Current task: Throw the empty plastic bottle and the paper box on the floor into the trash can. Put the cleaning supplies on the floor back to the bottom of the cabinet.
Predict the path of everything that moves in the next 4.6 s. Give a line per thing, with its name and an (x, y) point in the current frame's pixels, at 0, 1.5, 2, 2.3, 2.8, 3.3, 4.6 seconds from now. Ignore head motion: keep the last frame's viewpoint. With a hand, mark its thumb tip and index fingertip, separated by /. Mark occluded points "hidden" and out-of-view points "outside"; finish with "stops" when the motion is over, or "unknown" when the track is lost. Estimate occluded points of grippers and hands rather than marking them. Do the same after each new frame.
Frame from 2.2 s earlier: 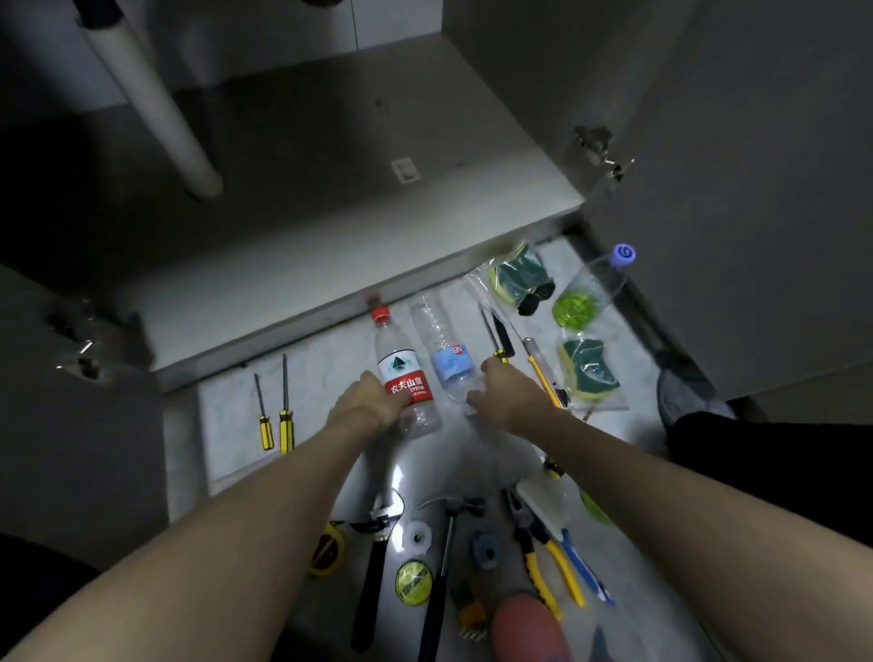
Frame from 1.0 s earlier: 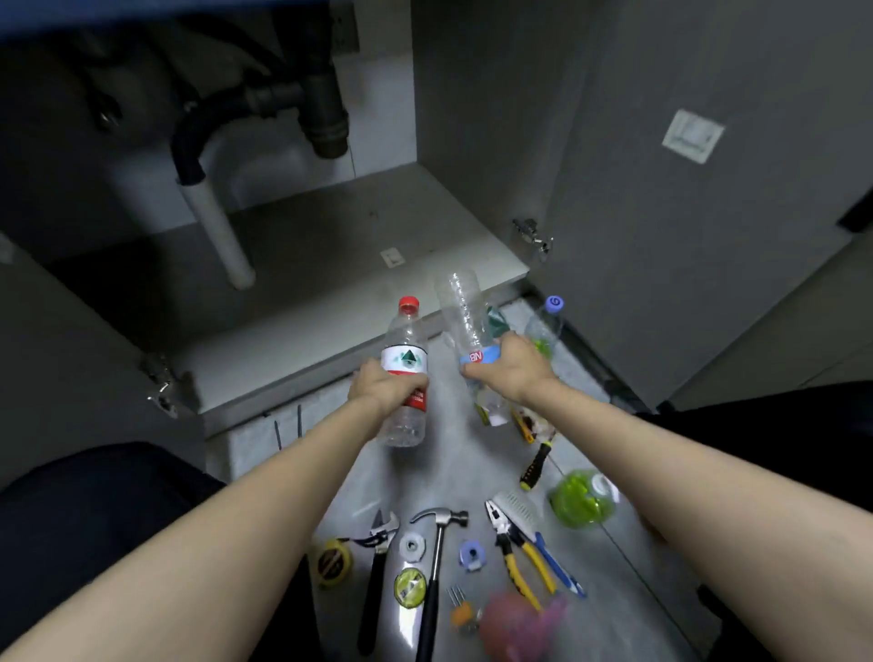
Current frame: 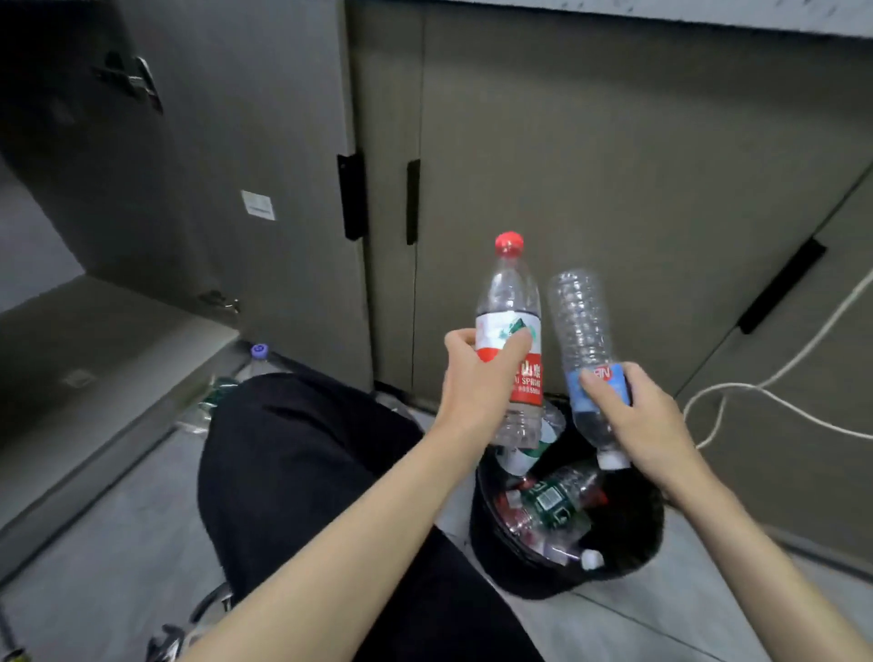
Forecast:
pink spray bottle: (314, 624) (314, 624) (314, 624) (313, 632) (229, 525) (186, 541) (93, 569)
green soap pump bottle: (335, 488) (335, 488) (335, 488) (335, 488) (335, 488) (335, 488) (187, 500)
left hand: (524, 331)/(491, 338) (93, 463)/(82, 484) (181, 622)/(173, 628) (194, 612)/(193, 618) (235, 554)/(215, 513) (198, 545)/(156, 531) (40, 540)/(4, 544)
right hand: (588, 373)/(599, 389) (171, 364)/(195, 364) (248, 606)/(281, 573) (297, 619)/(296, 602) (214, 457)/(235, 485) (340, 464)/(334, 461) (165, 473)/(177, 475)

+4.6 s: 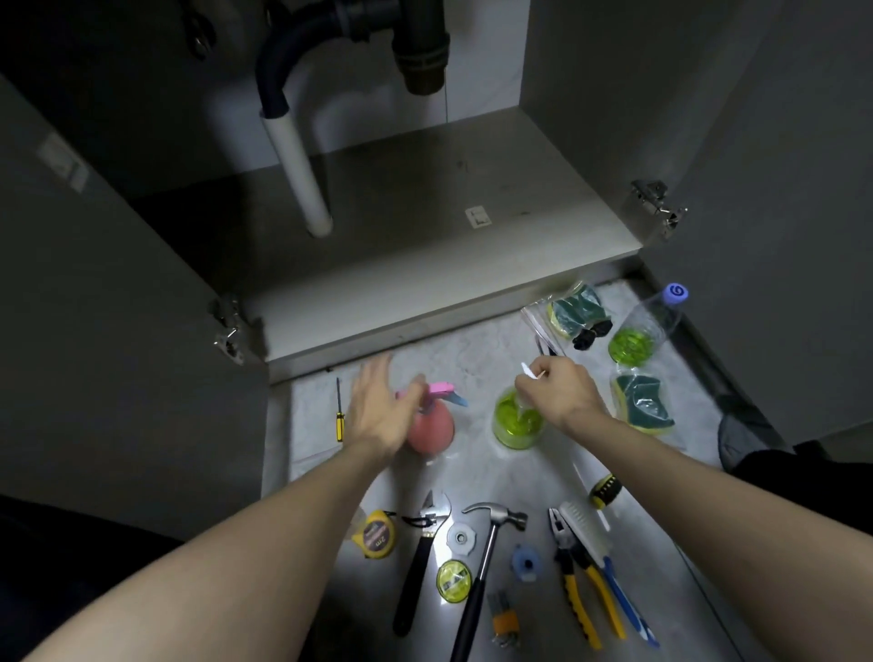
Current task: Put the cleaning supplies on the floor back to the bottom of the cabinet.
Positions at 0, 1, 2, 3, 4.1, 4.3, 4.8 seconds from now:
pink spray bottle: (431, 422) (397, 347) stops
green soap pump bottle: (518, 415) (436, 345) (448, 344) (444, 343) stops
purple-capped bottle of green liquid: (647, 328) (647, 328) (638, 329) (486, 322) stops
bagged green sponge: (644, 403) (644, 403) (644, 403) (644, 403) (500, 382) (502, 382) (515, 400)
bagged green sponge: (334, 494) (334, 494) (334, 494) (334, 494) (318, 484) (320, 489) (359, 431)
left hand: (417, 376)/(393, 353) (398, 310)/(378, 309) (445, 314)/(440, 301) (440, 316)/(430, 297) (367, 509)/(338, 503) (369, 511)/(351, 512) (374, 465)/(360, 444)
right hand: (523, 382)/(530, 391) (440, 314)/(436, 322) (647, 301)/(661, 289) (500, 295)/(516, 277) (510, 417)/(520, 383) (509, 411)/(523, 385) (549, 399)/(545, 392)

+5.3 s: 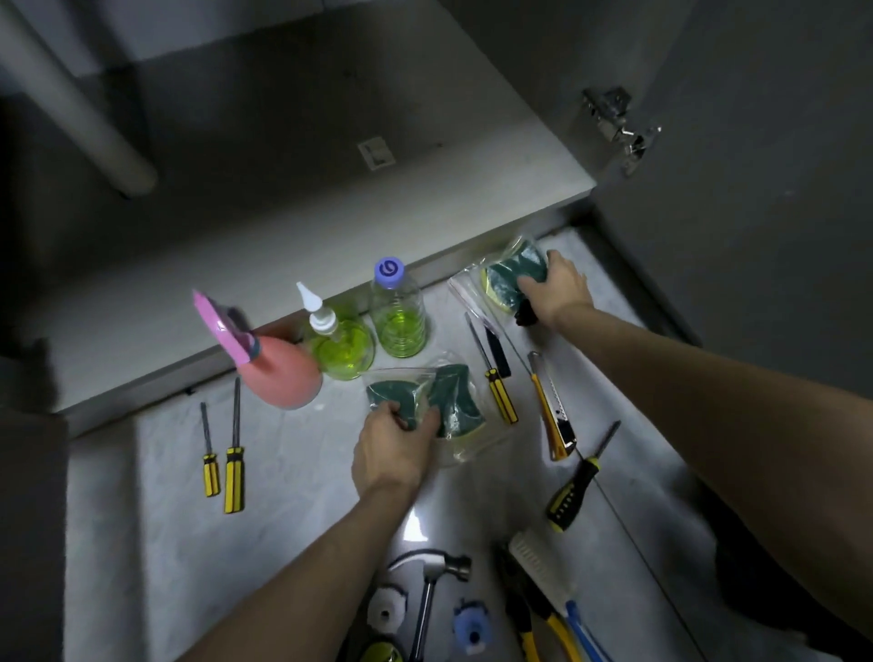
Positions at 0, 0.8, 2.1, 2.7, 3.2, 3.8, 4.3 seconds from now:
bagged green sponge: (396, 400) (398, 409) (457, 385) (467, 349) (470, 282) (477, 295) (467, 310)
bagged green sponge: (516, 274) (483, 306) (505, 379) (513, 341) (518, 277) (520, 286) (520, 286)
small black bundle: (527, 313) (527, 313) (527, 313) (575, 267) (600, 349) (559, 373) (482, 460)
medium yellow screwdriver: (492, 374) (492, 374) (557, 381) (577, 369) stops
left hand: (436, 405)/(406, 411) (389, 417)/(397, 413) (502, 398)/(446, 379) (506, 357)/(453, 343) (506, 286)/(448, 279) (495, 295)/(480, 289) (326, 618)/(325, 632)
right hand: (525, 278)/(541, 267) (508, 321)/(513, 302) (554, 386)/(575, 389) (567, 278)/(568, 289) (581, 369)/(591, 358) (551, 396)/(548, 389) (491, 515)/(485, 490)

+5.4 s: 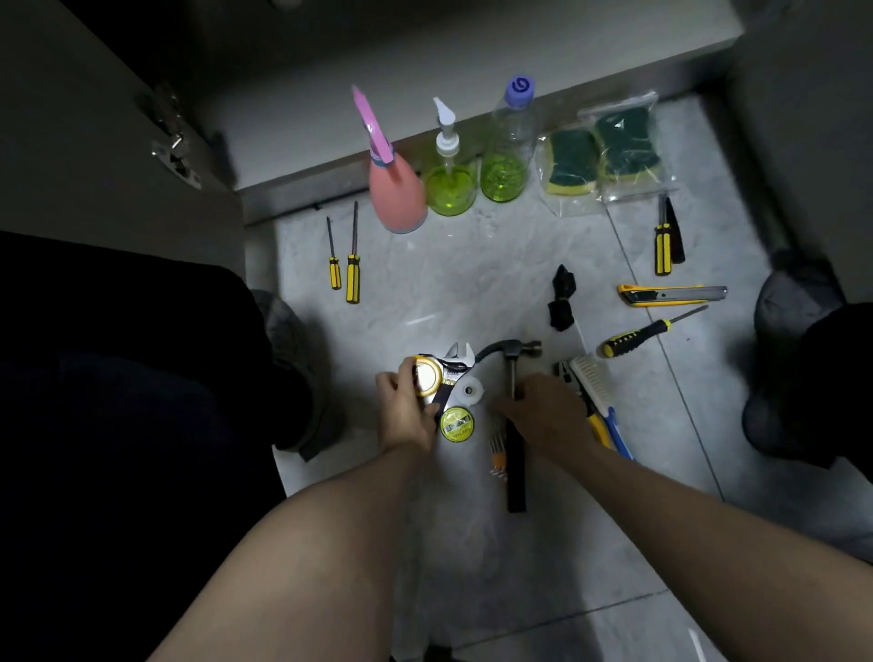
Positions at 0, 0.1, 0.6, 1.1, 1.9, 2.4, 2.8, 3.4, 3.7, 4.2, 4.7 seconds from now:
claw hammer: (514, 416) (532, 408) (548, 395) (415, 391) (370, 391) (368, 365) (367, 366) (374, 360) stops
adjustable wrench: (447, 382) (455, 383) (504, 418) (508, 414) (500, 420) (467, 383) (433, 345) (409, 383) (412, 384) (414, 380) (417, 352)
yellow tape measure: (427, 375) (435, 374) (504, 384) (471, 341) (471, 341) (471, 341) (471, 341) (471, 341) (471, 341) (469, 344) (512, 329)
left hand: (430, 406)/(417, 363) (437, 404)/(425, 362) (486, 399)/(487, 371) (364, 417)/(371, 413) (375, 387)/(365, 393) (374, 372)/(365, 372) (379, 387)/(374, 386) (418, 376)/(402, 373) (414, 380)/(404, 374) (409, 365)/(398, 368) (366, 267)/(330, 268)
right hand: (498, 399)/(519, 410) (520, 391)/(541, 409) (540, 373)/(553, 396) (410, 370)/(426, 390) (487, 446)/(491, 432) (487, 366)/(469, 357) (461, 366)/(451, 370) (498, 489)/(476, 459) (511, 442)/(500, 417) (475, 382)/(466, 338) (506, 347)/(506, 316)

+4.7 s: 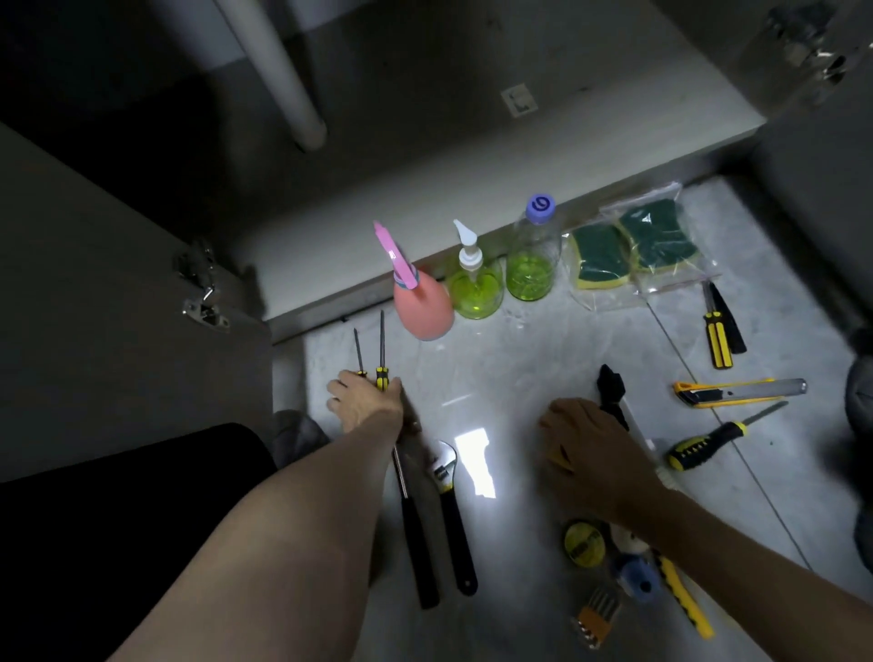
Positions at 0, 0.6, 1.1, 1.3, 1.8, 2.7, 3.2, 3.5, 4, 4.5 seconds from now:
yellow tape measure: (562, 457) (576, 447) (587, 438) stops
small yellow screwdriver: (360, 362) (447, 425) (541, 493) (537, 486) (537, 490) (535, 509) (578, 500) (579, 492) stops
long yellow screwdriver: (382, 363) (408, 377) (499, 466) (485, 484) (491, 504) (481, 516) (483, 518) (483, 517) (490, 534) (490, 534)
black and yellow grip screwdriver: (719, 438) (719, 438) (719, 438) (719, 438) (719, 438) (719, 438) (719, 438) (719, 438) (700, 429) (731, 440)
left hand: (394, 378)/(358, 382) (417, 392)/(405, 394) (501, 473)/(501, 493) (488, 485)/(490, 506) (501, 508)/(486, 510) (485, 507)/(476, 518) (485, 512)/(475, 519) (487, 513)/(474, 516) (525, 462)/(522, 460) (679, 347)/(678, 355)
right hand: (554, 464)/(550, 428) (545, 438)/(533, 425) (555, 500)/(555, 502) (535, 497)/(544, 481) (542, 494)/(558, 502) (539, 514)/(553, 522) (576, 509)/(596, 517) (582, 499)/(600, 500) (686, 410)/(700, 440) (739, 426)/(733, 444)

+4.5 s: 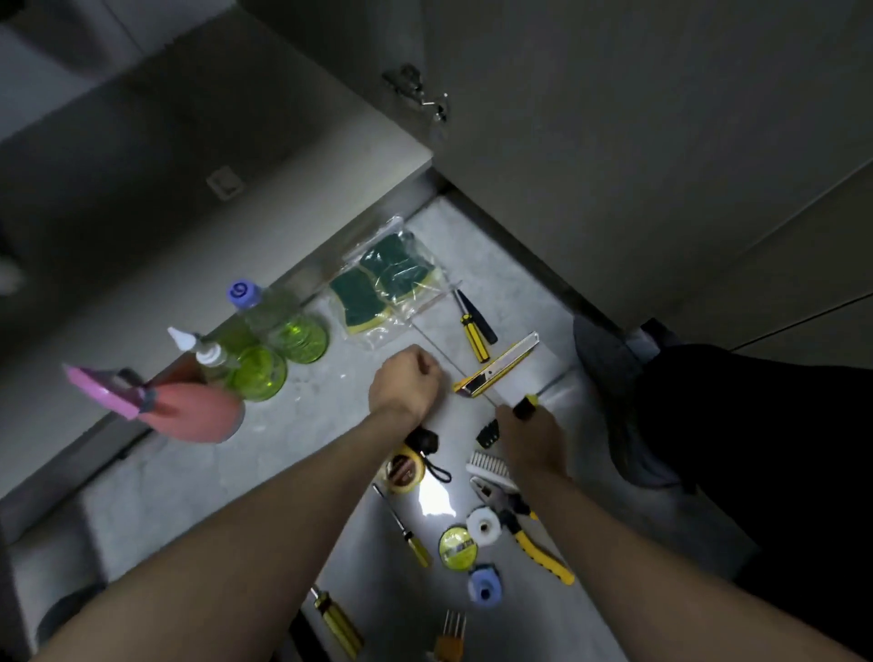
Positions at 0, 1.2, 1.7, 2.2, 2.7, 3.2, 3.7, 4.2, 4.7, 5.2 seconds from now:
yellow tape measure: (402, 468) (402, 468) (402, 468) (402, 468) (402, 468) (402, 468) (402, 468) (402, 466) (413, 454) (381, 451)
small yellow screwdriver: (405, 531) (405, 531) (405, 531) (405, 531) (390, 531) (393, 539) (376, 557) (383, 577) stops
long yellow screwdriver: (333, 617) (333, 617) (333, 617) (348, 553) (343, 561) (350, 602) stops
medium yellow screwdriver: (472, 329) (285, 644) (295, 630) (340, 638) stops
black and yellow grip screwdriver: (507, 420) (335, 571) (331, 592) (352, 611) stops
yellow-handled pliers: (518, 528) (518, 528) (518, 528) (518, 528) (518, 528) (518, 528) (518, 528) (496, 506) (511, 511) (502, 485)
blue and white scrub brush: (494, 472) (494, 472) (494, 472) (494, 472) (494, 472) (494, 472) (494, 472) (494, 472) (518, 481) (514, 463)
left hand: (432, 362)/(433, 370) (302, 658)/outside (310, 648)/outside (374, 579)/(366, 589) (374, 554)/(359, 569) (339, 528)/(336, 527) (335, 534)/(331, 550) (377, 492)/(371, 473) (418, 482)/(403, 440) (400, 469)/(364, 446)
right hand: (502, 410)/(510, 423) (326, 596)/(353, 574) (321, 597)/(349, 588) (419, 531)/(427, 526) (398, 537)/(412, 534) (407, 549)/(413, 549) (388, 565)/(394, 561) (506, 543)/(516, 551) (525, 542)/(550, 510) (503, 522)/(518, 521)

